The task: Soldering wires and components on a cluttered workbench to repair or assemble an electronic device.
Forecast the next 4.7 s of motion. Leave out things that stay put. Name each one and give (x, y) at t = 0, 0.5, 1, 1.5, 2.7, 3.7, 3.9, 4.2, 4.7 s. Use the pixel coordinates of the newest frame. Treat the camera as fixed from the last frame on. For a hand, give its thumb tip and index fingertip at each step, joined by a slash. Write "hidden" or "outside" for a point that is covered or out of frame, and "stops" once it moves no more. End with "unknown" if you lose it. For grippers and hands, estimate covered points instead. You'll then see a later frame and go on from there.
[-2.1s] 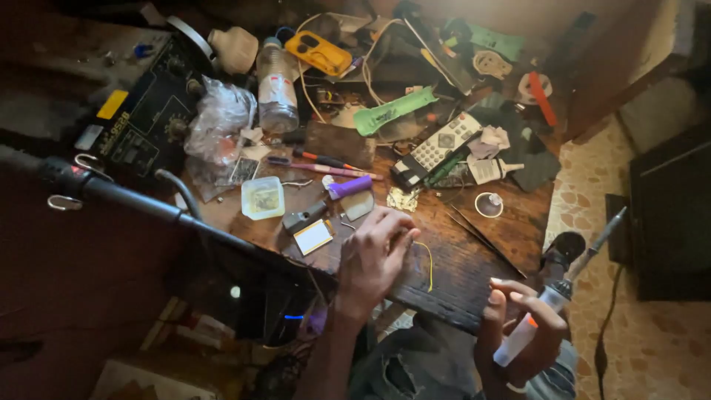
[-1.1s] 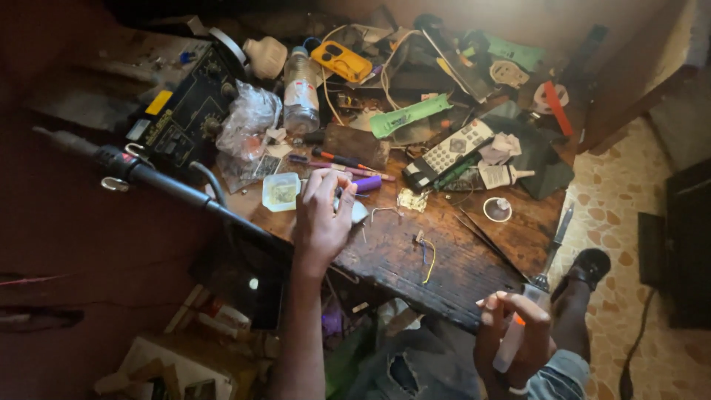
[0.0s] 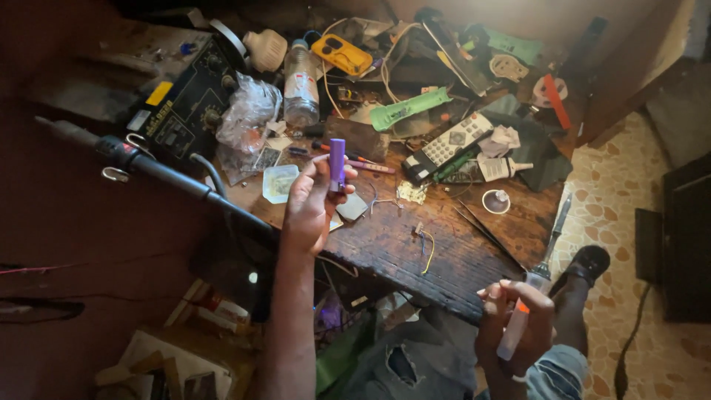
soldering iron with translucent handle: (538, 279) (539, 279) (538, 276) (539, 279) (528, 284) (512, 281) stops
purple lighter: (337, 164) (317, 149) (317, 140) hidden (340, 172) stops
short blue wire: hidden hidden hidden hidden (443, 300) (455, 307) (463, 306) (458, 303) (457, 304)
left hand: (323, 166)/(341, 162) (328, 152)/(316, 145) (318, 148)/(304, 125) (357, 179)/(355, 157) (433, 293)/(435, 291) (458, 319)/(459, 299) (459, 310)/(455, 315) (455, 311)/(454, 312) (451, 308)/(448, 307)
right hand: (498, 290)/(508, 288) (500, 291)/(509, 289) (498, 289)/(507, 288) (497, 300)/(506, 290) (460, 322)/(495, 299) (473, 302)/(489, 297) (467, 306)/(489, 300) (465, 303)/(488, 298) (464, 309)/(492, 302)

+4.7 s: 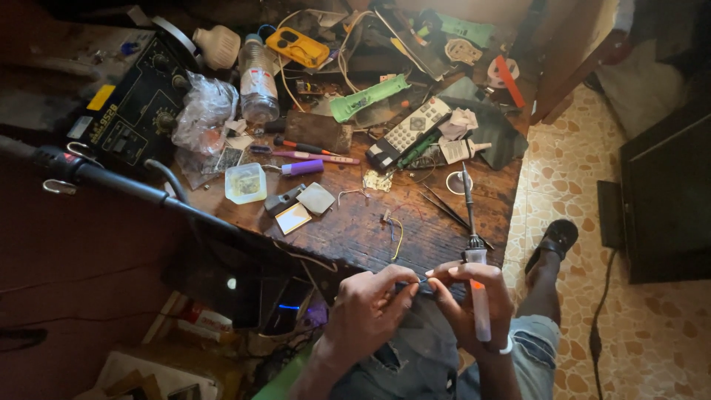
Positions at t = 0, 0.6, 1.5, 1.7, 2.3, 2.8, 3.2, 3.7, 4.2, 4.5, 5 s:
soldering iron with translucent handle: (475, 252) (492, 248) (487, 246) (489, 248) (486, 234) (480, 238) (472, 243) (476, 240) (479, 240) (482, 240) (486, 240)
short blue wire: (422, 282) (384, 220) (383, 215) (383, 216) (380, 210) (380, 211) (379, 210) (359, 220) (339, 231) (339, 231) (348, 234)
small round red and silver component: hidden hidden hidden hidden hidden hidden hidden (318, 230) (338, 189) stops
left hand: (416, 287)/(414, 286) (387, 227)/(384, 225) (380, 221)/(377, 223) (381, 222)/(379, 223) (380, 219)/(377, 220) (381, 219)/(378, 218) (379, 218)/(377, 217) (307, 201)/(307, 204) (321, 169)/(314, 156) (329, 218)/(334, 210) (353, 236)/(350, 235)
right hand: (431, 287)/(455, 277) (459, 276)/(472, 270) (474, 279)/(473, 264) (484, 284)/(484, 257) (482, 241)/(495, 225) (482, 245)/(483, 229) (473, 249)/(474, 236) (478, 247)/(483, 232) (482, 248)/(483, 233) stops

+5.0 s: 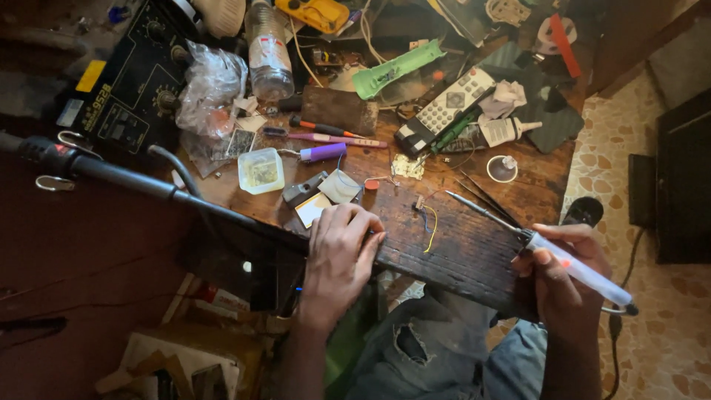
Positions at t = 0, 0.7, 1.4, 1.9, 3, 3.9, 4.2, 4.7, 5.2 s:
soldering iron with translucent handle: (537, 242) (535, 241) (450, 230) (426, 226) (446, 224) (523, 244) (521, 249) (534, 248) (531, 249)
short blue wire: (377, 233) (375, 226) (389, 232) (400, 236) (411, 235) (392, 244) stops
left hand: (383, 236)/(379, 235) (377, 228)/(375, 230) (388, 228)/(388, 235) (395, 233)/(396, 236) (403, 237)/(400, 235) (371, 219)/(373, 218) (387, 227)/(388, 225) (393, 228)/(392, 232) (360, 222)/(370, 216)
right hand: (539, 251)/(538, 231) (537, 250)/(541, 233) (420, 251)/(424, 244) (408, 241)/(405, 236) (425, 241)/(427, 234) (498, 264)/(498, 253) (496, 264)/(495, 254) (510, 264)/(507, 254) (507, 266)/(506, 254)

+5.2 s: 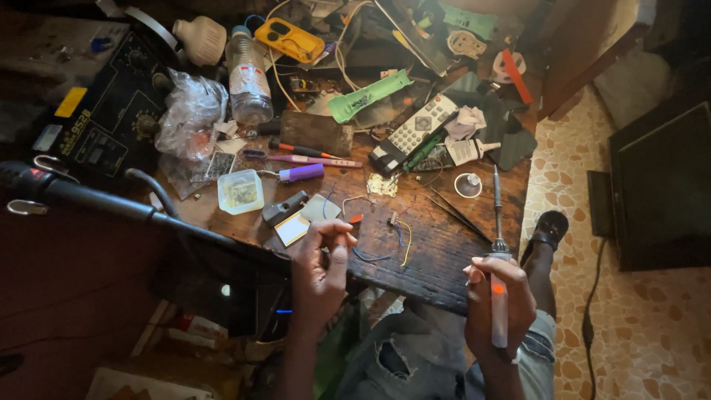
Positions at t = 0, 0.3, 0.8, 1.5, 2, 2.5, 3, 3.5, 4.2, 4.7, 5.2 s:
soldering iron with translucent handle: (499, 258) (497, 258) (498, 256) (499, 259) (499, 259) (508, 269) (507, 268) (521, 270) (501, 271) (489, 270) (491, 267)
bent pale pink wire: (355, 198) (355, 198) (355, 198) (355, 198) (365, 204) (377, 212) (391, 221) (451, 285) (460, 289) (452, 292) (395, 231)
left hand: (341, 238)/(351, 232) (334, 249)/(347, 238) (331, 248)/(340, 235) (338, 228)/(346, 214) (365, 188)/(352, 191) (369, 178)/(364, 182) (399, 233)/(399, 213) (453, 294)/(459, 281) (459, 297)/(456, 302) (449, 300)/(445, 299) (394, 255)/(392, 251)
right hand: (478, 274)/(477, 263) (478, 274)/(476, 264) (476, 272)/(477, 263) (480, 276)/(477, 265) (483, 281)/(478, 266) (491, 290)/(482, 273) (489, 287)/(481, 275) (482, 292)/(499, 280) (469, 294)/(481, 283) (462, 298)/(470, 283) (467, 292)/(469, 279)

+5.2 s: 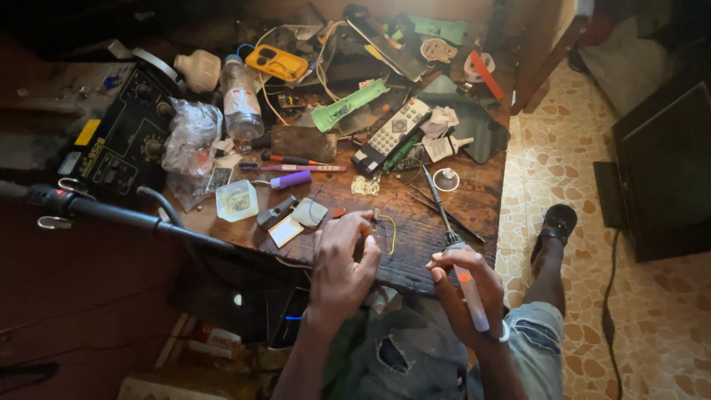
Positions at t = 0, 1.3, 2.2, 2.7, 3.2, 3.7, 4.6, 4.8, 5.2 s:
soldering iron with translucent handle: (457, 248) (448, 261) (443, 263) (438, 263) (434, 263) stops
left hand: (370, 244)/(369, 241) (364, 223)/(363, 220) (364, 228)/(361, 229) stops
right hand: (436, 272)/(438, 261) (444, 278)/(448, 245) (446, 267)/(452, 263) (441, 268)/(445, 266) (437, 268)/(442, 263) stops

